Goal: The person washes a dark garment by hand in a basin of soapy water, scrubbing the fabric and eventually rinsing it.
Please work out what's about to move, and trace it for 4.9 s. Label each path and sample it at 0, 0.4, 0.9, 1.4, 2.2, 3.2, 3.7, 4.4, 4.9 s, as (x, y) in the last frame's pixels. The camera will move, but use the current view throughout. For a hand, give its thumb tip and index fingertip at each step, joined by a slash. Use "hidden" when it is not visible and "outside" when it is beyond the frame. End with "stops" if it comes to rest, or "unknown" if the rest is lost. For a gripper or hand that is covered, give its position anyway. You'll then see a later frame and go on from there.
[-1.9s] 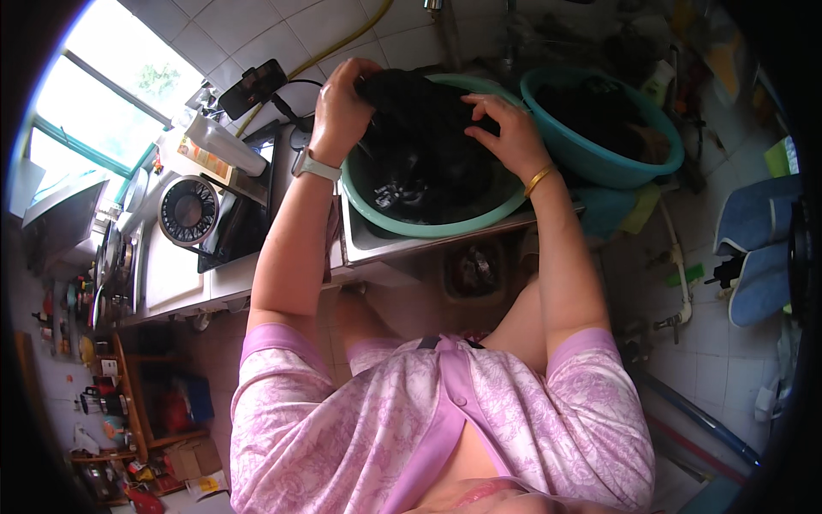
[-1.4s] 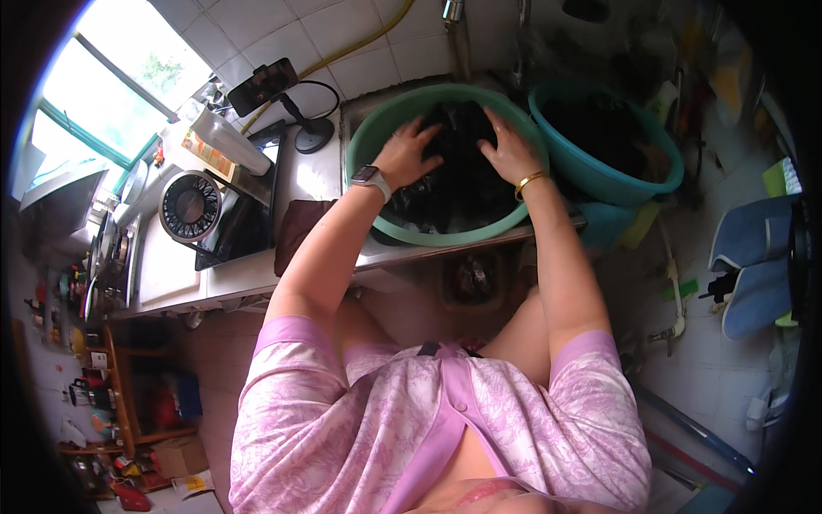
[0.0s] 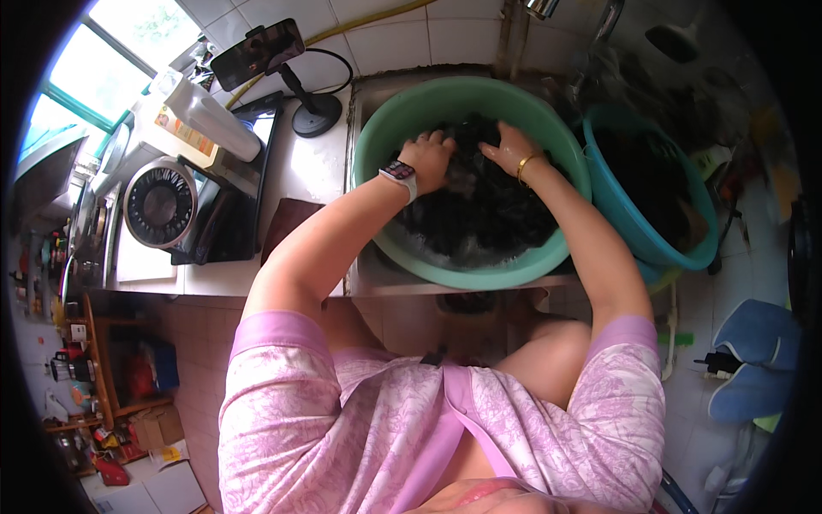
wet black garment: (473, 195) (486, 187) (475, 191) (464, 193) (472, 194) (484, 198) (462, 203) (465, 212) (475, 205)
left hand: (447, 174)/(445, 145) (453, 154)/(453, 140) (463, 195)/(459, 164) (457, 193)/(463, 158) (459, 194)/(461, 166) (448, 181)/(441, 168) (429, 120)/(423, 110) (455, 183)/(454, 161) (449, 174)/(439, 155)
right hand: (481, 148)/(497, 131) (445, 238)/(465, 206) (461, 222)/(455, 212) (462, 215)/(460, 203) (463, 223)/(464, 205) (495, 160)/(503, 131) (468, 158)/(454, 138) (464, 200)/(473, 173) (462, 139)/(478, 137)

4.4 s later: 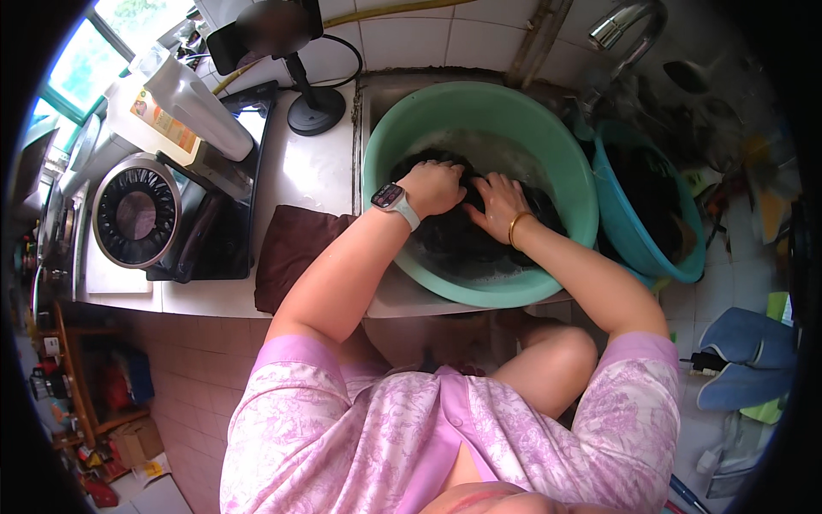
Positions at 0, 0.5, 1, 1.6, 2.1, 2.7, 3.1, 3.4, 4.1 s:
wet black garment: (469, 221) (477, 213) (473, 222) (489, 199) (473, 193) (485, 191) (481, 184) (487, 178) (475, 180)
left hand: (460, 191)/(459, 167) (456, 181)/(443, 160) (453, 157)/(455, 144) (479, 130)/(472, 132) (448, 127)/(434, 113) (475, 160)/(464, 169) (427, 102)/(432, 95) stops
right hand: (468, 208)/(477, 181) (465, 144)/(478, 142) (449, 168)/(443, 157) (503, 122)/(526, 101) (510, 182)/(510, 160) (534, 134)/(539, 123) (535, 132)/(539, 115) (545, 136)/(543, 131) (519, 160)/(521, 145)

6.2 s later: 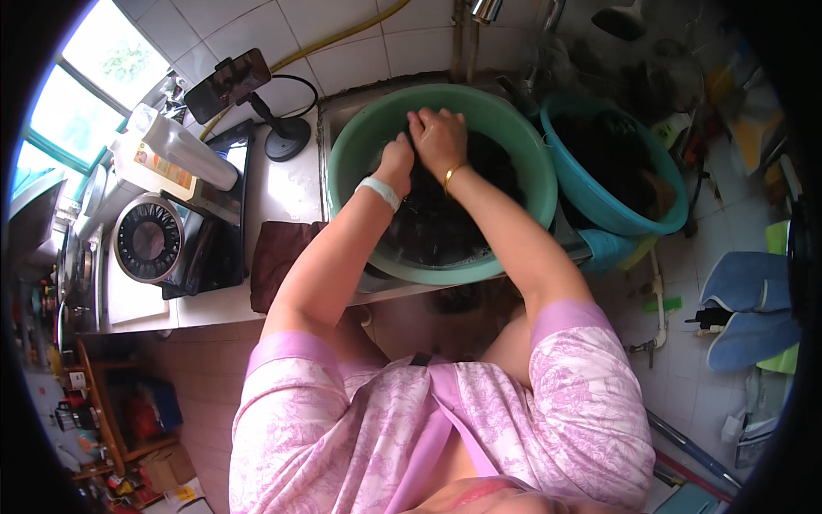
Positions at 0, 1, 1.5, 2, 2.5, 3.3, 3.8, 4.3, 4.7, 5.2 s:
wet black garment: (439, 206) (440, 174) (440, 177) (441, 210) (435, 210) (441, 209) (432, 209) (441, 208) (435, 202) (434, 210)
left hand: (408, 132)/(419, 137) (400, 107)/(403, 99) (387, 103)/(377, 96) (427, 142)/(422, 136) (408, 122)/(417, 128) (430, 132)/(433, 133) (420, 141)/(423, 145) (424, 133)/(414, 145) (419, 134)/(418, 129) (435, 148)/(430, 142)
right hand: (410, 123)/(422, 131) (445, 81)/(453, 82) (478, 141)/(492, 129) (456, 147)/(468, 133) (429, 142)/(439, 137) (438, 140)/(446, 144) (424, 138)/(434, 142) (445, 148)/(451, 140) (426, 127)/(433, 135) (418, 129)/(430, 141)

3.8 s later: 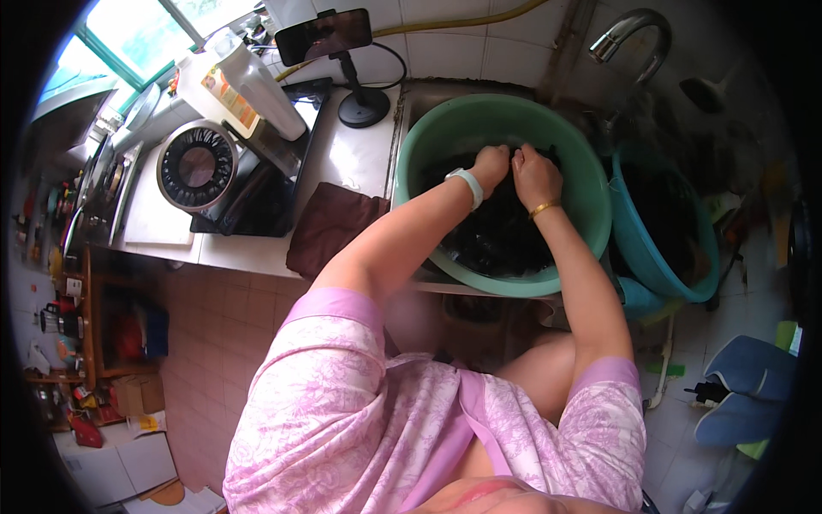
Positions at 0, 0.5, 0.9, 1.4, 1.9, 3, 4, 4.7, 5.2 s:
wet black garment: (498, 221) (503, 223) (503, 215) (502, 222) (505, 209) (537, 183) (513, 199) (517, 180) (510, 208)
left hand: (506, 154)/(506, 159) (511, 148)/(497, 156) (505, 147)/(505, 142) (520, 166)/(516, 158) (472, 133)/(467, 137) (549, 106)/(529, 99) (528, 138)/(539, 122) (462, 66)/(485, 55) (516, 158)/(510, 135)
right hand: (517, 153)/(523, 160) (524, 169)/(531, 163) (519, 144)/(522, 153) (515, 143)/(520, 158) (548, 206)/(574, 208) (590, 89)/(582, 76) (552, 195)/(572, 165) (593, 131)/(586, 118) (532, 161)/(540, 145)

